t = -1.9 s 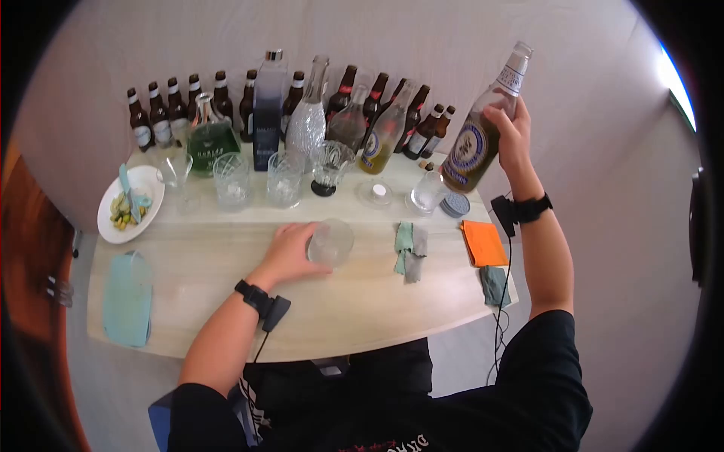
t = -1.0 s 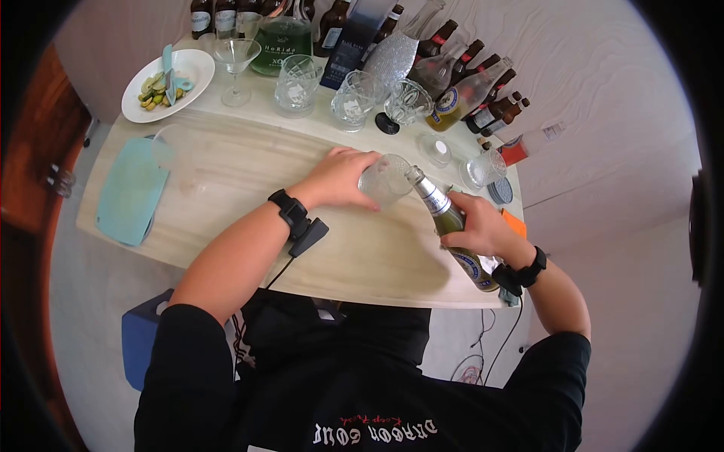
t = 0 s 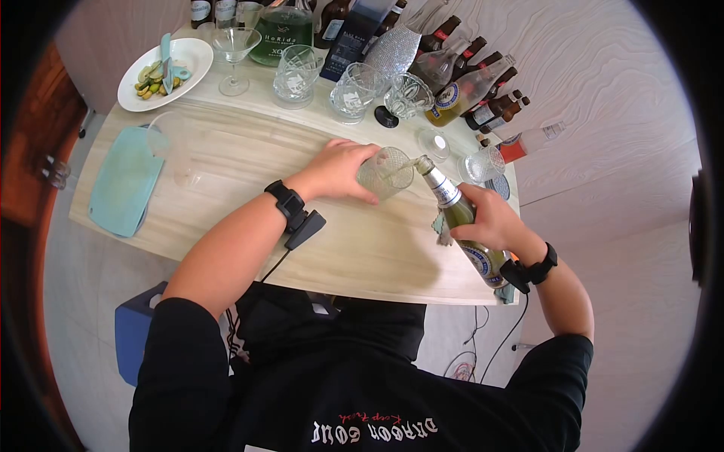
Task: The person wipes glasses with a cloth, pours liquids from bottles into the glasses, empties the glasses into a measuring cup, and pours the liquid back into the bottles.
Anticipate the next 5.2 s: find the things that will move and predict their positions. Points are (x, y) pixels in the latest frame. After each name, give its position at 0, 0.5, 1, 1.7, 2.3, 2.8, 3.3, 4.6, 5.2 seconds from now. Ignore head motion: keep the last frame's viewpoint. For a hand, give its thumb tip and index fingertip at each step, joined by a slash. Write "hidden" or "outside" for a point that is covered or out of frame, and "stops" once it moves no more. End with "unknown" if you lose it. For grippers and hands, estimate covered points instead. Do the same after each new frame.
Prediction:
clear bottle with blue label and dark green liquid: (467, 226) (472, 222) (473, 222) (475, 223) (462, 233) (459, 225) (463, 221) (509, 114) (486, 119)
right hand: (453, 236)/(458, 203) (460, 230)/(466, 200) (462, 230)/(468, 199) (465, 230)/(468, 199) (449, 241)/(453, 210) (448, 228)/(455, 199) (455, 221)/(462, 192) (521, 97)/(534, 106) (492, 103)/(504, 106)

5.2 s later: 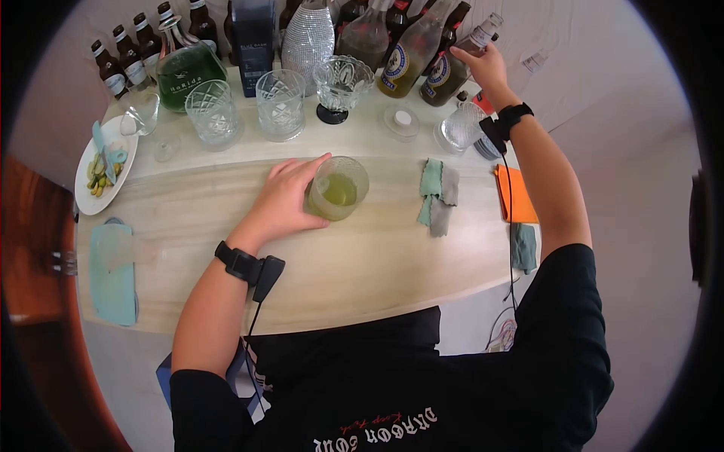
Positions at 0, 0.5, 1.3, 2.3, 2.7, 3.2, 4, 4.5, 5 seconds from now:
textured clear glass tumbler: (337, 188) (338, 188) hidden (338, 191) (346, 196) (345, 196) (415, 189) (422, 172) (402, 177)
green and gray cloth: (438, 197) (438, 197) (399, 193) (399, 177) (372, 193) (385, 198) stops
clear conical measuring cup: (122, 249) (122, 249) (122, 249) (122, 249) (122, 249) (122, 249) (301, 180) (321, 210) (310, 207)
right hand: (452, 51)/(468, 49) (504, 53)/(517, 49) (407, 204)/(410, 199) (405, 172)/(400, 159) (396, 209)/(394, 171) (339, 228)/(348, 160) (402, 217)/(411, 147) (413, 209)/(423, 130) (406, 215)/(407, 133)

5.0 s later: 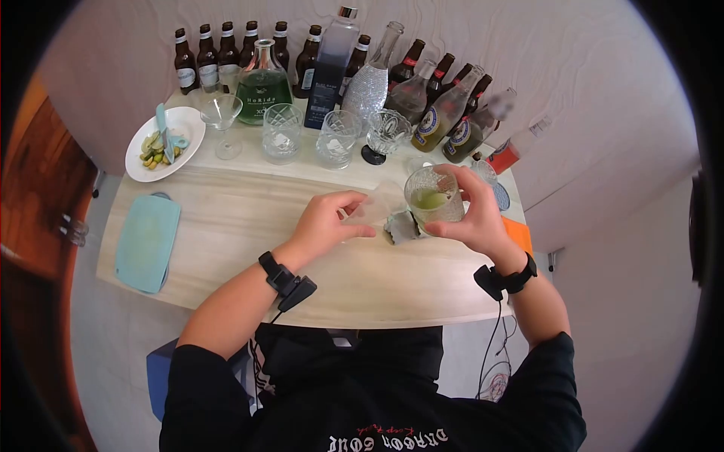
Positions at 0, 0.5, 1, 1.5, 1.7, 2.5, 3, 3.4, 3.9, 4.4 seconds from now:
textured clear glass tumbler: (434, 198) (428, 196) (420, 196) (411, 197) (408, 196) (375, 202) (371, 205) (371, 203) (365, 206) (362, 208)
left hand: (374, 234)/(368, 202) (373, 236)/(366, 206) (374, 238)/(367, 210) (372, 242)/(367, 215) (372, 243)/(367, 214) (371, 244)/(365, 217) (359, 248)/(367, 227) (353, 245)/(367, 225) stops
right hand: (433, 227)/(438, 171) (432, 229)/(433, 167) (434, 226)/(424, 166) (429, 222)/(412, 168) (429, 221)/(407, 166) (412, 210)/(363, 179) (409, 210)/(353, 184) (409, 208)/(350, 187) (404, 207)/(345, 191) (400, 207)/(342, 193)

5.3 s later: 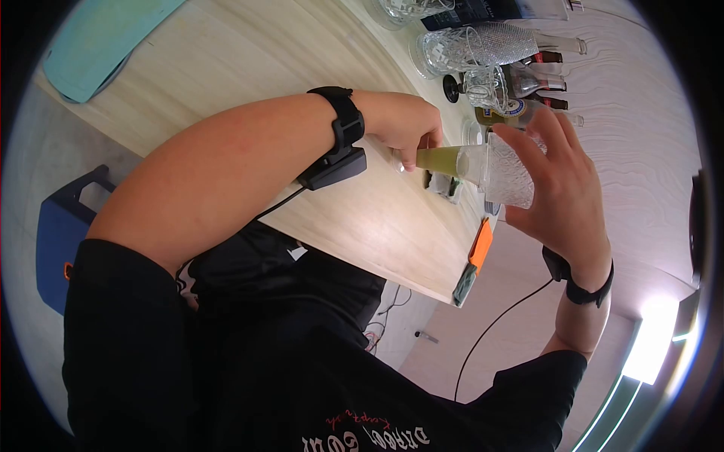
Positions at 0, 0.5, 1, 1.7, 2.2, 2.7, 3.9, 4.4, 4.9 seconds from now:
right hand: (525, 193)/(507, 135) (516, 196)/(521, 140) (523, 194)/(516, 142) (527, 193)/(515, 142) (521, 202)/(519, 143) (518, 201)/(516, 142) (523, 200)/(518, 141) (533, 202)/(526, 142) (529, 199)/(520, 145)

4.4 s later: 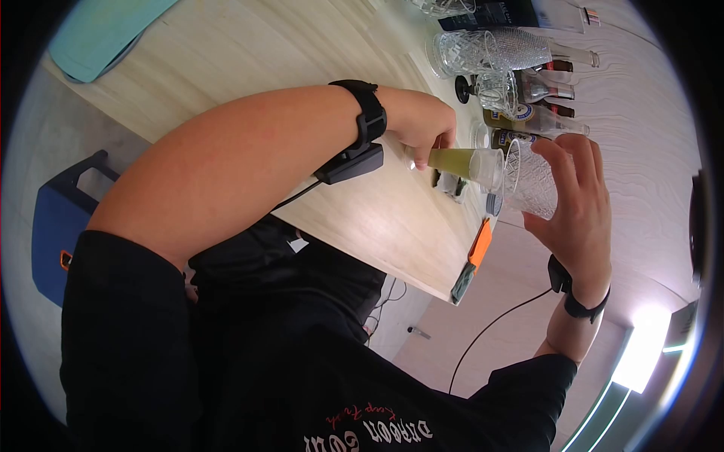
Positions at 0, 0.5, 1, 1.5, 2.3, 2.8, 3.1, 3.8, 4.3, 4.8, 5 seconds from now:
textured clear glass tumbler: (532, 179) (529, 180) (540, 180) (543, 183) (509, 202) (491, 215) (487, 216) (495, 226) (503, 204) (495, 203) (491, 192)
clear conical measuring cup: (463, 164) (463, 165) (457, 159) (457, 160) (460, 152) (453, 113) (458, 105) (451, 97) stops
left hand: (417, 167)/(436, 159) (417, 167)/(437, 159) (424, 170)/(435, 161) (427, 172)/(437, 162) (428, 167)/(433, 156) (422, 131)/(434, 121) (430, 122)/(440, 115) (435, 277)/(451, 248) (502, 225)/(487, 177) (498, 224)/(481, 177) (498, 215)/(481, 174)
right hand: (541, 209)/(540, 153) (537, 206)/(535, 155) (529, 207)/(560, 156) (524, 208)/(563, 163) (510, 215)/(522, 189) (487, 223)/(502, 206) (480, 224)/(497, 207) (493, 236)/(504, 214) (508, 232)/(520, 181) (503, 234)/(504, 178) (479, 213)/(499, 178)

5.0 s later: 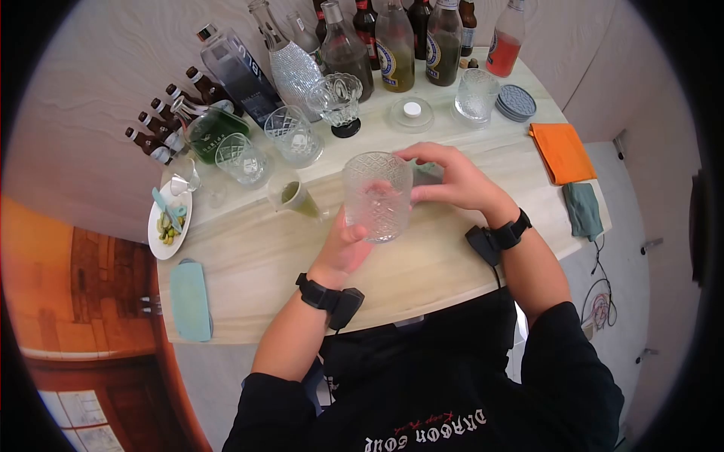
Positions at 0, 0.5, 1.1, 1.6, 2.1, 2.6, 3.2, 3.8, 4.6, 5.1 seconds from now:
textured clear glass tumbler: (378, 197) (368, 188) (382, 187) (394, 193) (378, 189) (385, 186) (404, 204) (404, 193) (393, 198) (399, 188)
green and gray cloth: (427, 174) (427, 159) (396, 173) (419, 188) (399, 188) (396, 194) (421, 184) (424, 188) (420, 201) (423, 185)
left hand: (366, 228)/(382, 179) (364, 223)/(372, 170) (400, 214)/(379, 170) (420, 226)/(381, 182) (407, 225)/(370, 186) (400, 215)/(366, 186) (408, 240)/(396, 186) (357, 188)/(406, 180) (333, 195)/(396, 186) (379, 211)/(372, 178)
right hand: (415, 206)/(397, 154) (420, 153)/(410, 146) (442, 145)/(444, 178) (427, 157)/(403, 158) (416, 177)/(391, 142) (386, 222)/(400, 136) (418, 217)/(381, 154) (404, 220)/(393, 142) (392, 252)/(368, 177) (401, 220)/(390, 153)

